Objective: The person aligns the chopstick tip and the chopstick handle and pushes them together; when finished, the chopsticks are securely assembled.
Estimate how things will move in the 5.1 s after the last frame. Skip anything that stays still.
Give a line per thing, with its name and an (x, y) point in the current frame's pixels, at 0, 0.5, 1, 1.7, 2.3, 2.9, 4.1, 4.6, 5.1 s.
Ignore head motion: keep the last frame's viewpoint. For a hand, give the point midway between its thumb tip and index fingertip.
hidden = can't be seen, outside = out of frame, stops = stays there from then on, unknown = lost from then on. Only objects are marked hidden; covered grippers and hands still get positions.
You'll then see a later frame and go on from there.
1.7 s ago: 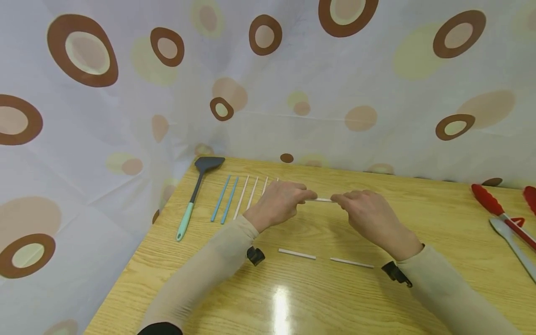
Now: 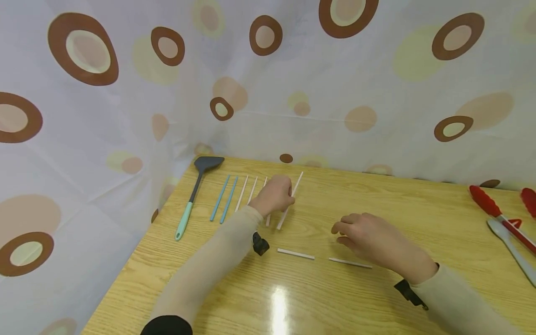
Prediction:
white chopstick handle: (296, 254) (296, 254) (296, 254) (296, 254) (298, 254) (300, 245) (311, 219) stops
white tapered chopstick tip: (350, 263) (350, 263) (348, 263) (348, 261) (348, 254) (348, 251) (345, 221) stops
left hand: (295, 201) (287, 201) (288, 200) (289, 199) (311, 242) (306, 239) (322, 219) stops
right hand: (339, 235) (344, 256) (345, 261) (346, 256) (348, 248) (345, 248) (348, 225) stops

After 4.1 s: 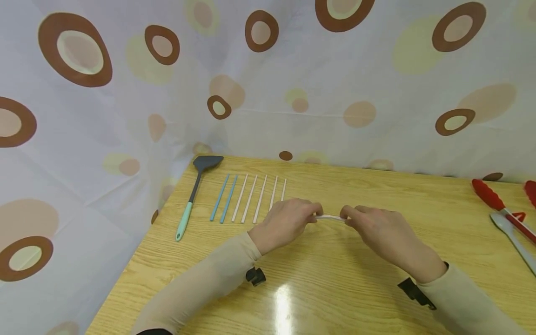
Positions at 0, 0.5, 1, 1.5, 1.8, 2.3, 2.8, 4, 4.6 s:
white chopstick handle: (312, 217) (312, 217) (315, 218) (316, 218) (316, 218) (315, 221) (311, 233) (304, 220) (297, 219)
white tapered chopstick tip: (346, 219) (347, 219) (348, 220) (349, 220) (349, 221) (347, 221) (338, 220) (306, 192) (299, 194)
left hand: (322, 217) (322, 217) (322, 218) (323, 218) (321, 218) (320, 220) (319, 231) (312, 212) (305, 215)
right hand: (349, 222) (349, 222) (347, 222) (349, 223) (350, 223) (350, 223) (341, 221) (311, 183) (304, 188)

